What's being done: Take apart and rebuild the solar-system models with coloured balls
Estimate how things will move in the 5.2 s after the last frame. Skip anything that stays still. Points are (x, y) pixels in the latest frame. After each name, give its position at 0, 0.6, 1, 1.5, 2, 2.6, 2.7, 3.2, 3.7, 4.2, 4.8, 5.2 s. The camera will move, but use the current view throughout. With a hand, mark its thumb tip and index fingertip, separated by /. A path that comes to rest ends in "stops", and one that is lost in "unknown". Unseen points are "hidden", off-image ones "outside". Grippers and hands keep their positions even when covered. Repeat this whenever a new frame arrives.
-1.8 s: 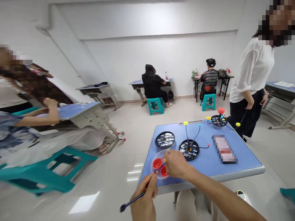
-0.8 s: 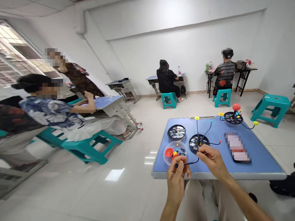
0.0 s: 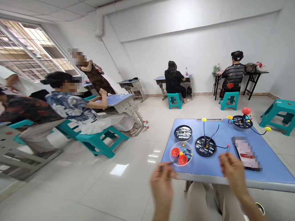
straight black arm sleeve: (166, 165) (176, 150) hidden hidden hidden hidden hidden hidden hidden hidden hidden hidden
curved black rod: (223, 160) (185, 150) hidden hidden hidden hidden hidden hidden hidden hidden hidden hidden
small red ball: (228, 145) (228, 145) (229, 143) (230, 140) (231, 138) (234, 157) (234, 156) (223, 148) (222, 144) (218, 145) (212, 154) (210, 155)
straight black arm sleeve: (211, 146) (211, 146) (210, 144) (207, 144) (207, 143) (201, 153) (201, 153) (199, 156) (203, 162) (202, 168) (195, 172) (188, 171)
curved black rod: (222, 147) (222, 147) (224, 145) (226, 143) (227, 140) (222, 146) (222, 147) (216, 154) (221, 155) (218, 157) (210, 165) (205, 165)
left hand: (168, 166)/(167, 168) (180, 147)/(180, 145) (199, 151)/(202, 150) (203, 147)/(205, 147) (204, 147)/(204, 145) (206, 150)/(205, 148) (205, 150)/(204, 147) (198, 154)/(198, 153) (206, 162)/(203, 164) (202, 169)/(204, 169) (206, 167)/(207, 172) (208, 167)/(206, 167)
right hand: (219, 155)/(220, 165) (187, 151)/(186, 150) (213, 139)/(209, 140) (208, 142)/(207, 145) (208, 137)/(206, 138) (208, 154)/(203, 158) (208, 153)/(202, 157) (216, 160)/(215, 162) (218, 156)/(214, 159) (216, 155)/(214, 160) (213, 159)/(209, 159) (208, 159)/(209, 166)

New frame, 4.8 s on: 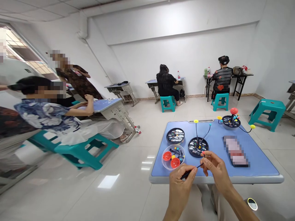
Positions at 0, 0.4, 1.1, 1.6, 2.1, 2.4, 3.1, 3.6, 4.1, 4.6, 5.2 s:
small red ball: (202, 155) (201, 156) (192, 154) hidden hidden hidden hidden hidden hidden hidden hidden
straight black arm sleeve: (187, 174) (179, 174) (164, 182) (157, 182) (178, 169) (181, 172) (153, 161) (174, 153) hidden hidden hidden
curved black rod: (200, 165) (196, 166) (185, 180) (178, 170) (197, 168) (203, 170) (182, 158) (183, 149) hidden hidden hidden
yellow ringed planet ball: (196, 121) (196, 121) (196, 121) (196, 121) (196, 121) (196, 121) (196, 121) (196, 121) (196, 121) (196, 121) (196, 114)
straight black arm sleeve: (198, 142) (198, 142) (198, 142) (198, 142) (198, 142) (198, 142) (198, 142) (198, 142) (197, 142) (196, 140) (197, 136)
curved black rod: (196, 131) (196, 131) (196, 131) (196, 131) (196, 131) (196, 131) (196, 131) (196, 131) (196, 131) (196, 131) (197, 124)
left hand: (197, 168)/(198, 173) (199, 168)/(197, 167) (187, 177)/(185, 184) (181, 169)/(180, 172) (183, 169)/(185, 169) (188, 170)/(190, 172) (158, 158)/(157, 167) (177, 150)/(174, 159) (198, 148)/(198, 147) (198, 142)/(196, 145) (198, 143)/(197, 145)
right hand: (203, 159)/(201, 160) (199, 159)/(200, 167) (189, 157)/(189, 162) (185, 158)/(180, 159) (199, 162)/(199, 164) (194, 172)/(195, 178) (186, 155)/(189, 161) (184, 147)/(188, 150) (200, 136)/(201, 140) (197, 138)/(197, 137) (197, 134)/(197, 136)

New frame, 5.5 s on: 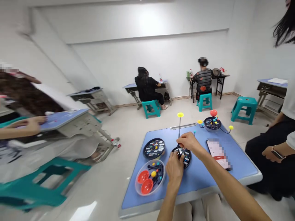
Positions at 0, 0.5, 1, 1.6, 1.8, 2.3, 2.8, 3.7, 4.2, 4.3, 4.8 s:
yellow ringed planet ball: (180, 115) (189, 137) (188, 154) (182, 174) (180, 176) (165, 190) (151, 176) (153, 173) stops
straight black arm sleeve: (179, 147) (172, 174) (160, 191) (141, 200) (141, 201) outside outside (148, 210) (153, 207) (152, 206) (146, 187)
curved black rod: (179, 129) (181, 152) (180, 172) (172, 185) (171, 190) (160, 205) (138, 206) (175, 194) (185, 181) (187, 185) (167, 166)
left hand: (181, 156)/(180, 154) (172, 180)/(171, 173) (161, 195)/(158, 187) (162, 189)/(164, 193) (161, 193)/(163, 192) (153, 209)/(156, 216) (133, 209)/(140, 210) (156, 200)/(162, 193) (162, 198)/(166, 198) (160, 196)/(165, 198) (154, 176)/(158, 178)
right hand: (177, 141)/(178, 146) (171, 169)/(176, 178) (178, 165)/(183, 173) (177, 179)/(177, 166) (174, 183)/(174, 176) (163, 190)/(165, 188) (153, 175)/(149, 172) (178, 180)/(184, 188) (171, 191)/(172, 197) (171, 188)/(171, 198) (161, 174)/(164, 180)

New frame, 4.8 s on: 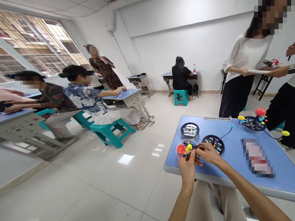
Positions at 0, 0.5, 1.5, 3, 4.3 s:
straight black arm sleeve: (187, 155) (182, 147) hidden hidden hidden
left hand: (196, 149)/(196, 152) (191, 147)/(184, 158) (179, 149)/(183, 151) (188, 147)/(190, 145) (211, 144)/(211, 142)

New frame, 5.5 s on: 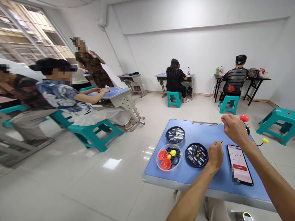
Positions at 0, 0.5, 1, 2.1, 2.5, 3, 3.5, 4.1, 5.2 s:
small teal ball: (223, 120) (181, 146) (174, 159) stops
curved black rod: (220, 144) (216, 145) (214, 149) (212, 139) (220, 132) (177, 148) (174, 151) hidden hidden
left hand: (220, 144)/(223, 146) (221, 160)/(222, 151) (188, 185)/(192, 178) (199, 151)/(201, 154) (198, 152)/(201, 154) unknown
right hand: (224, 121)/(220, 120) (183, 150)/(180, 153) (188, 152)/(184, 152) (208, 142)/(205, 145) (216, 136)/(216, 138) (181, 152)/(179, 155) (175, 152)/(178, 153) (208, 149)/(205, 151) (205, 155)/(203, 159)

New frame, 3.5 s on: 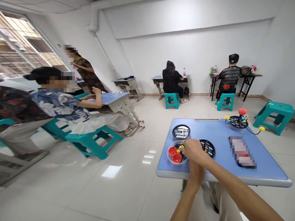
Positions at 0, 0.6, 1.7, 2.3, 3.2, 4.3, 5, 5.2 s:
straight black arm sleeve: (206, 144) (206, 144) (205, 146) (203, 146) (183, 145) hidden hidden hidden
left hand: (202, 155)/(203, 153) (204, 154)/(200, 145) (203, 149)/(205, 149) (202, 150)/(204, 150) (205, 149)/(204, 144) (203, 152)/(206, 149) (204, 150)/(204, 140) (205, 150)/(199, 137)
right hand: (183, 146)/(186, 147) (213, 141)/(210, 143) (210, 147)/(209, 150) (208, 146)/(205, 148) (184, 146)/(184, 149) (205, 147)/(204, 151) (206, 144)/(206, 149) (207, 142)/(208, 147)

